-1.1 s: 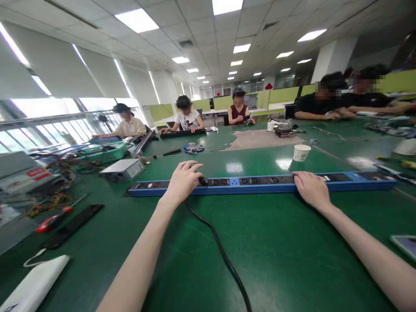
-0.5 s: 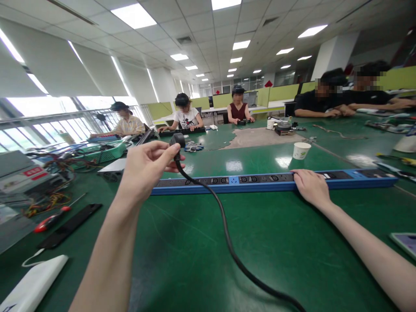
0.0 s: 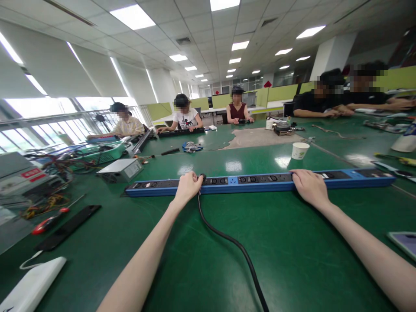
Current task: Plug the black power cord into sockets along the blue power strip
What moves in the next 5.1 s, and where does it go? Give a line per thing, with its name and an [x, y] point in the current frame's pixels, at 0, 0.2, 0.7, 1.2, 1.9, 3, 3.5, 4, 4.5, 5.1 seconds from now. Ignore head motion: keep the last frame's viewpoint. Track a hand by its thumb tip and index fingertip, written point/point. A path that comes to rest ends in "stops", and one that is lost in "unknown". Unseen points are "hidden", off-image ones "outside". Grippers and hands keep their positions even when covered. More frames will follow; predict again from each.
black power cord: [229, 237] [230, 238] [235, 237] [233, 235] [249, 244] [258, 248] [258, 246] [263, 242] [275, 245] [279, 245]
left hand: [202, 176]/[200, 183] [202, 176]/[199, 182] [205, 180]/[201, 183] [202, 173]/[197, 177] [232, 176]/[232, 176] [238, 177]/[236, 180] [238, 179]/[235, 179] [254, 168]/[251, 160] [266, 175]/[266, 172] [271, 173]/[267, 175]

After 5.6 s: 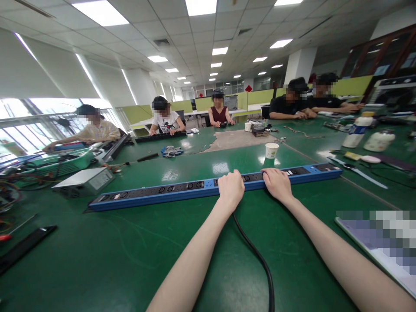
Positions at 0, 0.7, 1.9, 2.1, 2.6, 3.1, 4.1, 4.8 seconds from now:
black power cord: [251, 245] [248, 242] [256, 235] [257, 239] [258, 243] [257, 229] [245, 232] [244, 216]
left hand: [239, 177]/[237, 178] [238, 182]/[237, 171] [208, 182]/[209, 181] [208, 181]/[210, 180] [208, 182]/[210, 180] [209, 182]/[210, 179] [259, 169]/[262, 180] [248, 172]/[243, 177]
right hand: [267, 174]/[262, 172] [248, 169]/[247, 168] [234, 175]/[238, 177] [235, 176]/[237, 174] [236, 177]/[238, 176] [246, 154]/[250, 151] [256, 161]/[255, 169] [258, 148]/[252, 150]

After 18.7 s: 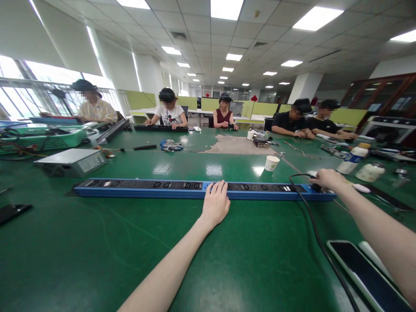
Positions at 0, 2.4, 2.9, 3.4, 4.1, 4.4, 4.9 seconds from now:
black power cord: [313, 221] hidden hidden hidden [163, 277] [100, 252] [110, 257]
left hand: [227, 197]/[229, 184] outside/[370, 290] [340, 280]/[344, 255] [243, 228]/[252, 216] [189, 195]/[191, 192] [109, 161]/[105, 159] [112, 180]/[110, 177]

